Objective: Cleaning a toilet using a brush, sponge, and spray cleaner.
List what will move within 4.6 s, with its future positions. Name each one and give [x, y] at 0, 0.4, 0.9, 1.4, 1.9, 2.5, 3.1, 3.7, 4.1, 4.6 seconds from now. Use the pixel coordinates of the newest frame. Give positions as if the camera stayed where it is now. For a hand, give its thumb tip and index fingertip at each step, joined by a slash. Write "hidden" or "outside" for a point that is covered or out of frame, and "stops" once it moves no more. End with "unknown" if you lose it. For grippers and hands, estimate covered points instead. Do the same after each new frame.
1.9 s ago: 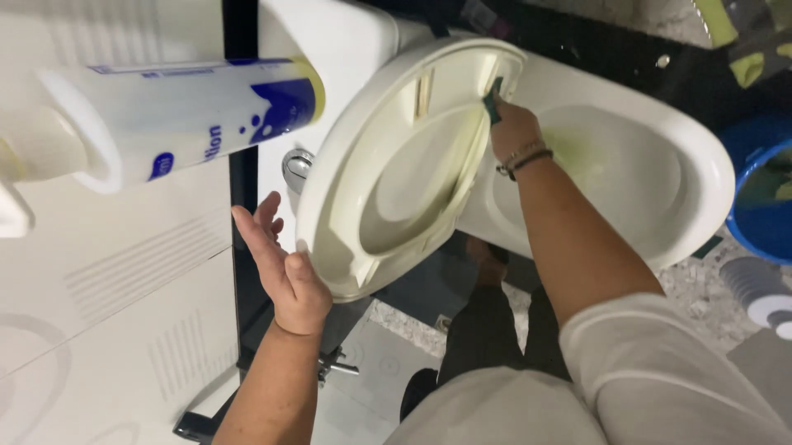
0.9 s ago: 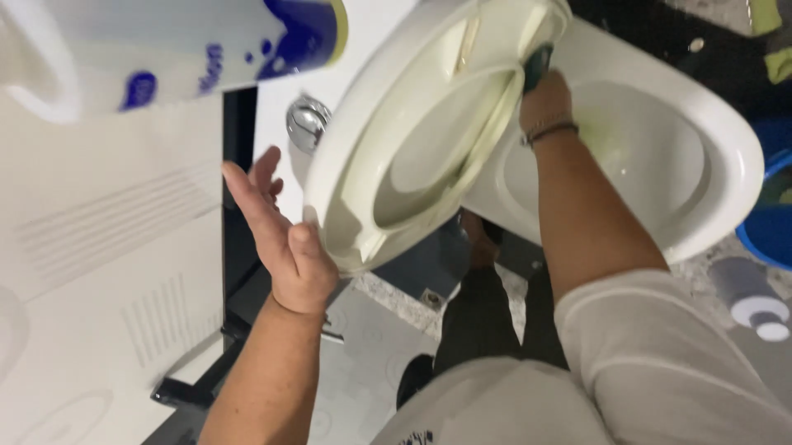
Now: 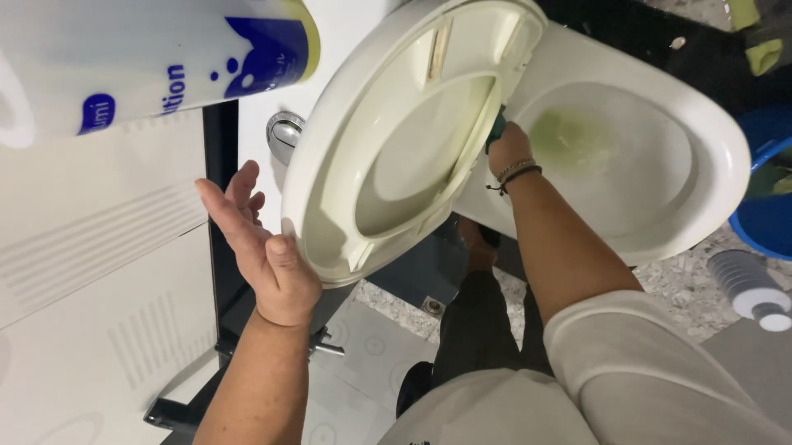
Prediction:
green scouring pad: [496, 126] [479, 165] [543, 53] [526, 46] [507, 69] [490, 105] [474, 138] [441, 177] [481, 112] [443, 104]
cream toilet seat with lid: [411, 146] [420, 146] [429, 142] [413, 140] [387, 191] [374, 222] [397, 201] [401, 183] [397, 135] [414, 126]
left hand: [279, 240]/[202, 186] [287, 240]/[207, 182] [290, 230]/[208, 167] [279, 236]/[197, 173] [271, 258]/[192, 192] [270, 273]/[198, 201] [286, 263]/[216, 200] [285, 263]/[221, 207] [279, 248]/[234, 210] [320, 237]/[237, 193]
right hand: [495, 123]/[502, 125] [479, 150]/[481, 149] [532, 76]/[540, 58] [516, 71]/[526, 43] [507, 85]/[505, 86] [504, 110]/[508, 113] [458, 156]/[464, 158] [449, 188]/[439, 174] [483, 126]/[480, 125] [445, 123]/[442, 121]

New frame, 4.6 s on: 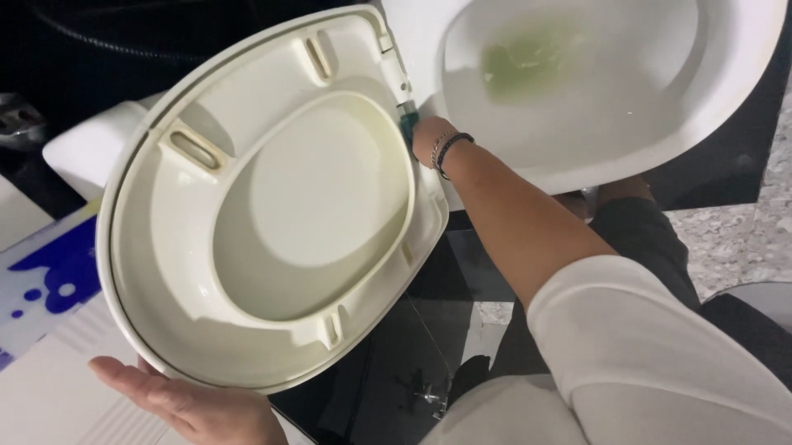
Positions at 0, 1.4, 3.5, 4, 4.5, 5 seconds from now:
green scouring pad: [410, 126] [436, 137] [518, 182] [254, 360] [247, 348] [247, 340]
cream toilet seat with lid: [278, 204] [268, 222] hidden hidden hidden [192, 288]
left hand: [153, 390]/[96, 372] [155, 407]/[99, 364] unknown
right hand: [421, 143]/[421, 141] [450, 144]/[447, 138] [550, 206]/[538, 187] [260, 366]/[248, 350] [286, 352]/[242, 344] [301, 347]/[255, 336]

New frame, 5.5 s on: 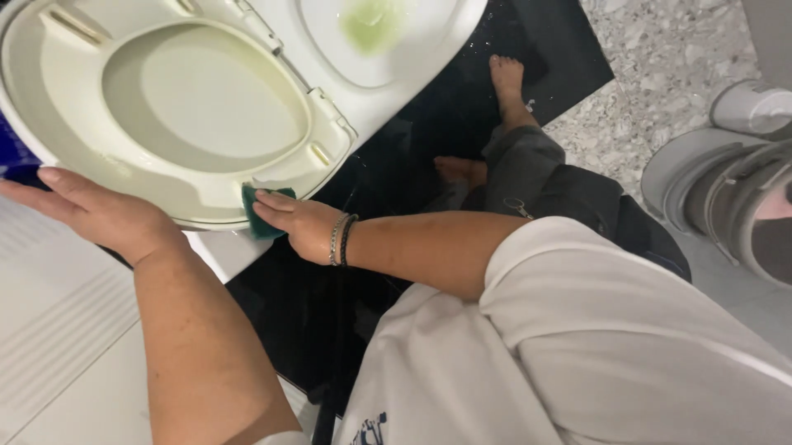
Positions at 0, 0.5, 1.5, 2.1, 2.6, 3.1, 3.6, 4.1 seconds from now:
green scouring pad: [264, 210] [278, 166] [309, 198] [322, 160] [330, 171] [317, 179] [340, 163] [303, 160]
cream toilet seat with lid: [179, 101] [200, 82] [222, 148] [232, 130] [240, 114] [229, 112] [215, 109] [224, 108]
left hand: [46, 174]/[0, 180] [86, 119]/[3, 118] [124, 142]/[105, 143] unknown
right hand: [300, 223]/[253, 200] [312, 195]/[272, 159] [337, 194]/[293, 192] [346, 169]/[317, 154] [353, 173]/[325, 169] [346, 177]/[319, 177] [359, 170]/[330, 163] [337, 172]/[294, 155]

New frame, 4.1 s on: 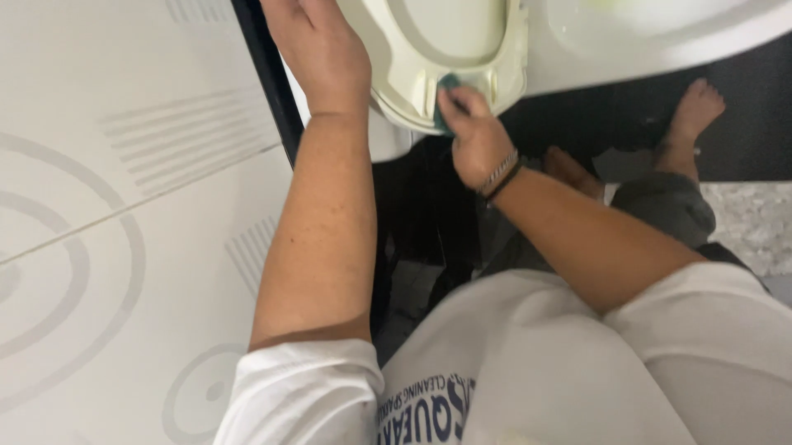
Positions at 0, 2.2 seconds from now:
green scouring pad: [445, 103] [438, 120]
cream toilet seat with lid: [439, 22] [421, 37]
left hand: outside outside/[334, 26]
right hand: [468, 130]/[442, 93] [455, 141]/[424, 122]

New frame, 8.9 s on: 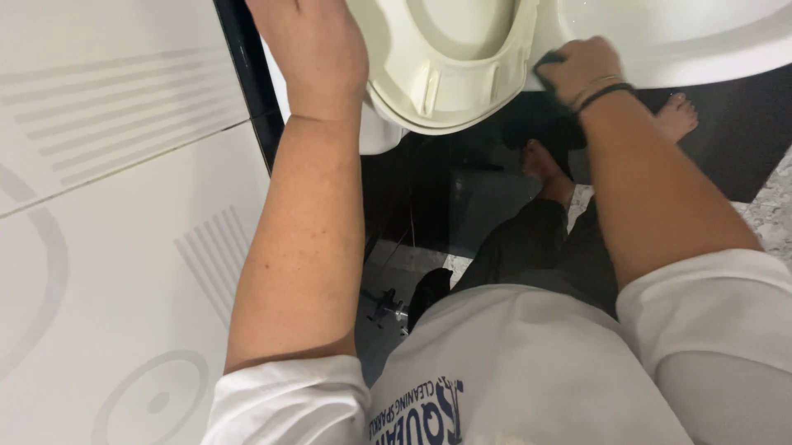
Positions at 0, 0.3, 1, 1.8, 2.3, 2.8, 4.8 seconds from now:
green scouring pad: [547, 70] [562, 42] outside [514, 50] [540, 10] [516, 42] outside
cream toilet seat with lid: [448, 25] [416, 24] [416, 17] outside outside outside [469, 163]
left hand: outside [284, 43]/[206, 9] [356, 35]/outside [364, 31]/outside [358, 26]/outside [354, 26]/outside [380, 404]/[359, 399]
right hand: [544, 77]/[544, 70] [558, 27]/[565, 27] outside [525, 73]/[522, 67] [525, 50]/[520, 51] [521, 80]/[527, 79] outside

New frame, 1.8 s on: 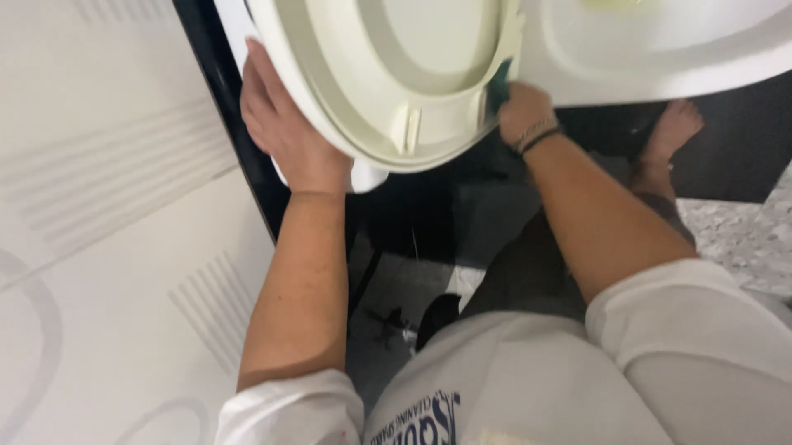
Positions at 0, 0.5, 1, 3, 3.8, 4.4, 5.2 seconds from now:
green scouring pad: [497, 87] [518, 49] [501, 76] outside outside outside outside
cream toilet seat with lid: [398, 43] [400, 40] [400, 31] [460, 194] stops
black bidet sprayer: hidden hidden hidden [349, 432] [526, 319] [527, 313] [429, 327]
left hand: [353, 91]/[255, 58] [348, 87]/[259, 56] [344, 87]/[257, 54] [387, 430]/[367, 425] [555, 336]/[532, 322] [549, 329]/[530, 314] [452, 339]/[441, 324]
right hand: [509, 106]/[506, 101] [508, 85]/[505, 86] [509, 110]/[515, 109] outside outside outside outside

